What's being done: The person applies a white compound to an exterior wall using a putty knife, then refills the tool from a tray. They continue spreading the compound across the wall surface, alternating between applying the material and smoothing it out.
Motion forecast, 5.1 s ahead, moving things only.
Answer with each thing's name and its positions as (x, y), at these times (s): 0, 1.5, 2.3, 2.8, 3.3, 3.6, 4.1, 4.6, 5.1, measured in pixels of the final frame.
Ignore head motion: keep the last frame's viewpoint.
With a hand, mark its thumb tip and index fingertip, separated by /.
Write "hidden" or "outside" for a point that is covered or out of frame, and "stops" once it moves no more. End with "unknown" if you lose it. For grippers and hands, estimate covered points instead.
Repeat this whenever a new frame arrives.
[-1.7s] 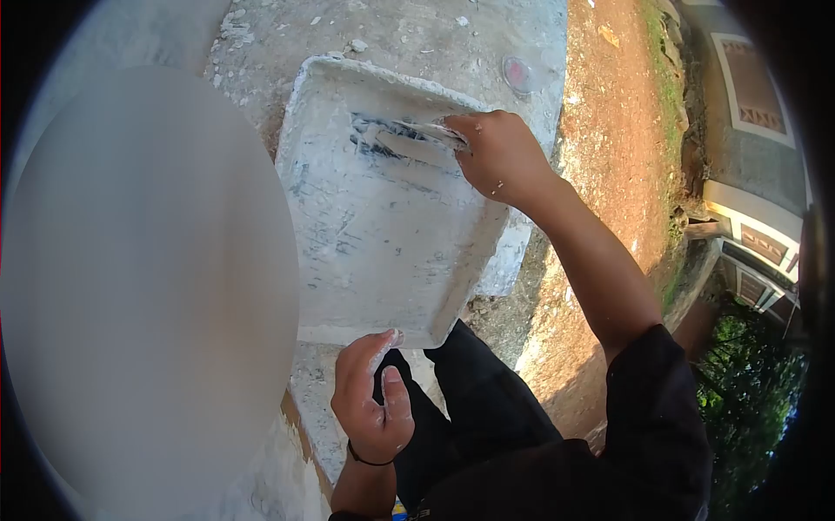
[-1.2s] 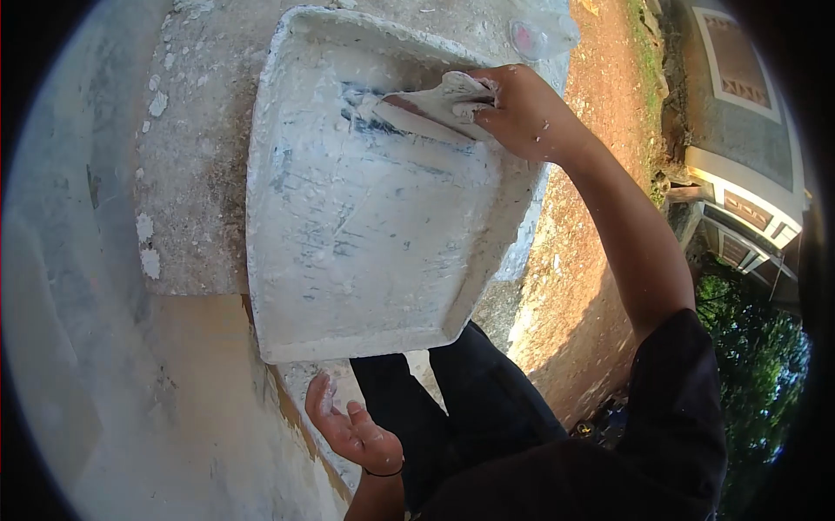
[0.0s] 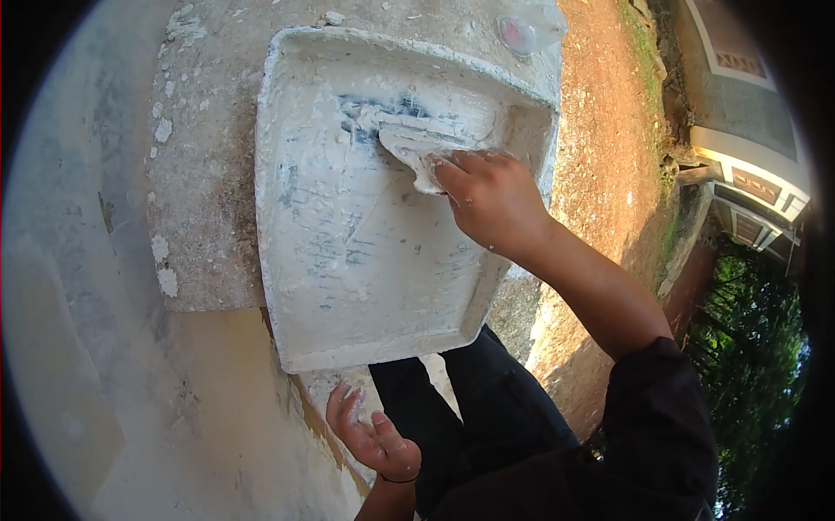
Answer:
putty knife coated in white compound: (417, 151) (393, 168) (337, 151) (338, 126) (358, 122) (422, 158) hidden hidden outside
left hand: (377, 416)/(356, 394) (408, 454)/(394, 434) (392, 454)/(380, 434) (381, 448)/(370, 429) (392, 454)/(374, 433) (417, 483)/(393, 464) outside unknown
right hand: (459, 190)/(440, 174) (432, 201)/(407, 175) (364, 192)/(350, 160) (379, 165)/(359, 139) (402, 166)/(380, 131) (491, 220)/(463, 182) unknown

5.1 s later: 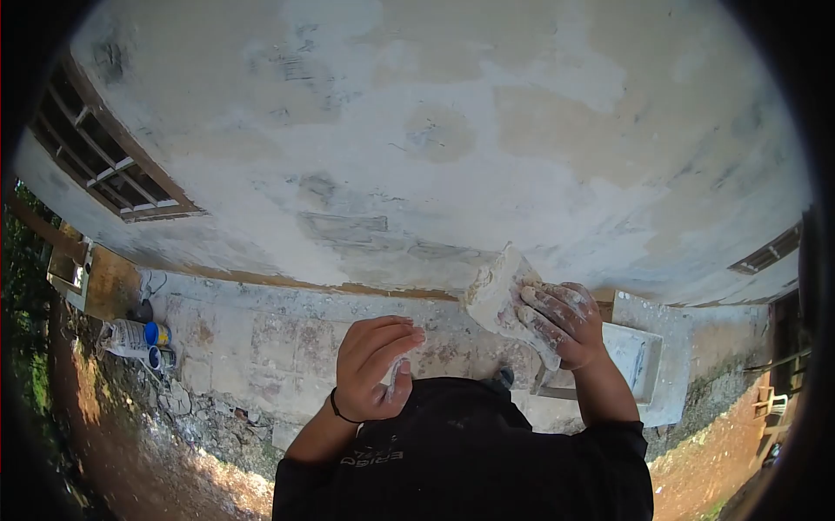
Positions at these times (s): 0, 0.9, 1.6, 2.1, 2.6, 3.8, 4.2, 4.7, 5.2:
putty knife coated in white compound: (509, 300) (381, 231) (342, 238) (370, 242) (326, 239) (346, 238) (319, 248) (369, 250) (308, 243)
left hand: (406, 358)/(419, 336) (283, 275)/(290, 255) (295, 307)/(304, 307) (290, 302)/(299, 304) (241, 282)/(249, 286) (261, 307)/(271, 310) (254, 302)/(265, 305) (260, 300)/(271, 302) (266, 297)/(275, 299)
right hand: (534, 326)/(528, 313) (400, 258)/(392, 235) (354, 250)/(353, 241) (376, 256)/(378, 249) (312, 247)/(321, 242) (328, 250)/(337, 243) (313, 261)/(318, 252) (360, 261)/(369, 255) (300, 260)/(308, 251)

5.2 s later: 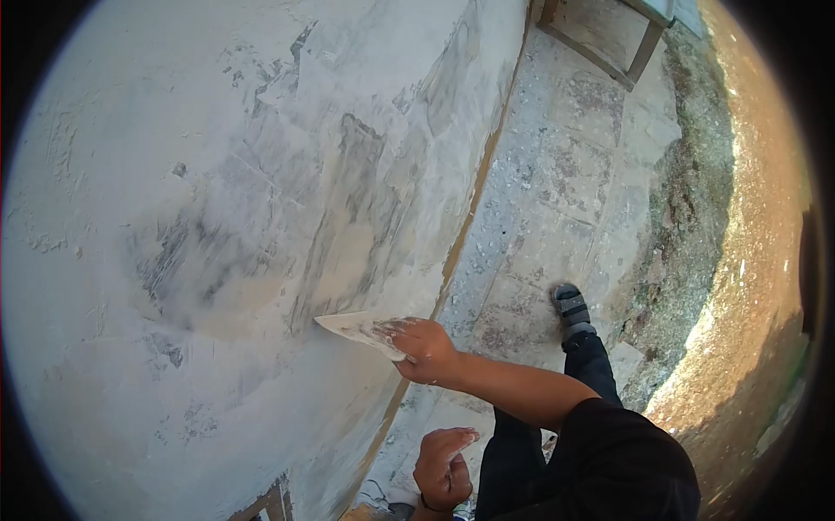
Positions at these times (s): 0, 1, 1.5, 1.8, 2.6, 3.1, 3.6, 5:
putty knife coated in white compound: (364, 330) (363, 255) (355, 351) (371, 273) (351, 329) (387, 175) (397, 190) (340, 327)
left hand: (457, 451)/(467, 438) (425, 479)/(435, 455) (457, 476)/(468, 450) (482, 466)/(495, 439) (453, 485)/(467, 460) (469, 465)/(484, 440) (449, 480)/(465, 458) (392, 458)/(399, 445)
right hand: (394, 355)/(379, 336) (358, 309)/(357, 296) (397, 392)/(377, 370) (398, 280)/(384, 267) (378, 360)/(359, 345) (418, 172)/(407, 158) (411, 227)/(403, 201) (360, 362)/(342, 340)

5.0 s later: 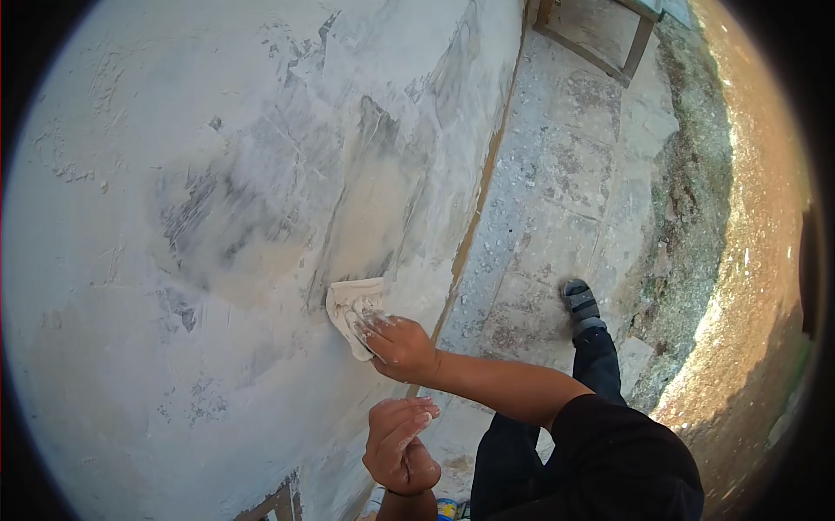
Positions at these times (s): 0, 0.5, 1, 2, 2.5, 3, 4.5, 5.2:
putty knife coated in white compound: (356, 310) (355, 300) (348, 286) (353, 322) (335, 369) (354, 363) (487, 276) (431, 299)
left hand: (414, 436)/(422, 418) (417, 442)/(423, 420) (423, 431)/(435, 418) (374, 482)/(383, 476) (369, 494)/(374, 486) (371, 496)/(378, 487) (408, 464)/(425, 451) (406, 472)/(423, 456)
right hand: (376, 346)/(358, 322) (390, 294)/(375, 285) (382, 271)/(376, 266) (363, 359)/(355, 339) (349, 406)/(339, 388) (375, 394)/(364, 377) (500, 285)/(498, 274) (450, 302)/(444, 292)

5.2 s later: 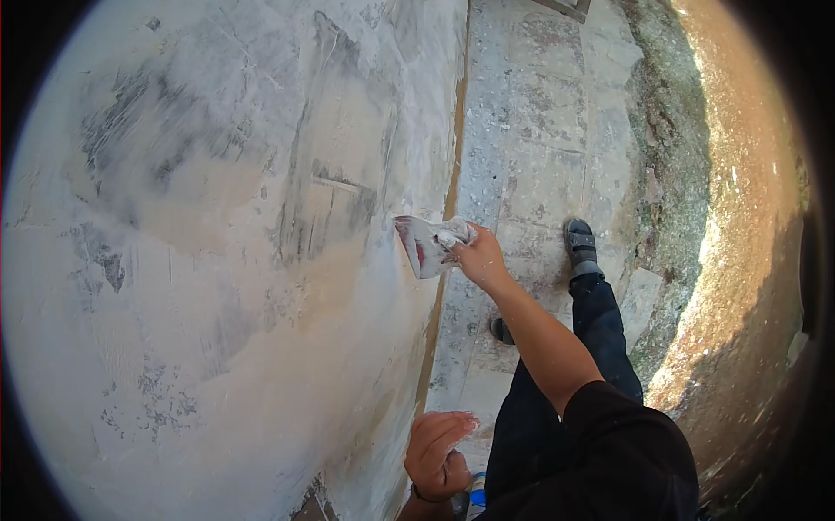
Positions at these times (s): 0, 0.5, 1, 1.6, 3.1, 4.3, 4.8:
putty knife coated in white compound: (429, 245) (422, 236) (439, 201) (419, 274) (395, 249) (418, 236) (395, 226)
left hand: (448, 451)/(464, 426) (449, 447)/(465, 422) (450, 439)/(467, 417) (471, 422)/(492, 397) (491, 420)/(511, 389) (478, 421)/(499, 393) (478, 423)/(498, 392)
right hand: (451, 243)/(443, 234) (431, 259)/(433, 247) (452, 222)/(448, 208) (440, 285)/(429, 275) (408, 282)/(405, 269) (434, 238)/(430, 228) (395, 250)/(396, 242)

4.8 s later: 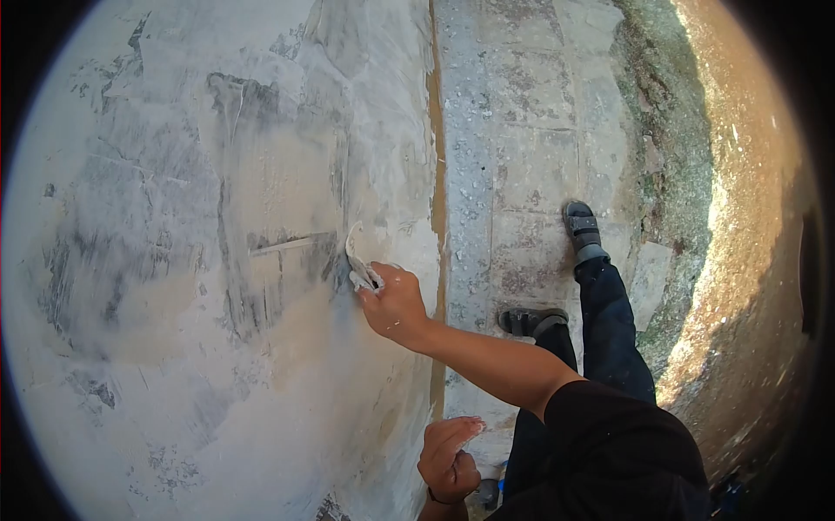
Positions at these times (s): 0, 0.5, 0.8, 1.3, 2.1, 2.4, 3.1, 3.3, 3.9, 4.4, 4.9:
putty knife coated in white compound: (360, 263) (416, 234) (384, 229) (381, 225) (253, 246) (277, 282) (357, 153) (243, 198) (217, 172) (393, 54) (274, 22)
left hand: (458, 455)/(473, 429) (467, 432)/(481, 406) (445, 434)/(454, 409) (404, 432)/(396, 399) (399, 436)/(377, 398) (426, 453)/(416, 421) (417, 297)/(403, 187) outside/(56, 358) unknown
right hand: (363, 288)/(363, 279) (431, 235)/(425, 226) (388, 247)/(386, 240) (394, 223)/(389, 215) (264, 304)/(269, 277) (324, 299)/(299, 275) (358, 177)/(364, 171) (251, 257)/(255, 222) (273, 188)/(253, 165) (412, 55)/(404, 50) (259, 40)/(267, 37)

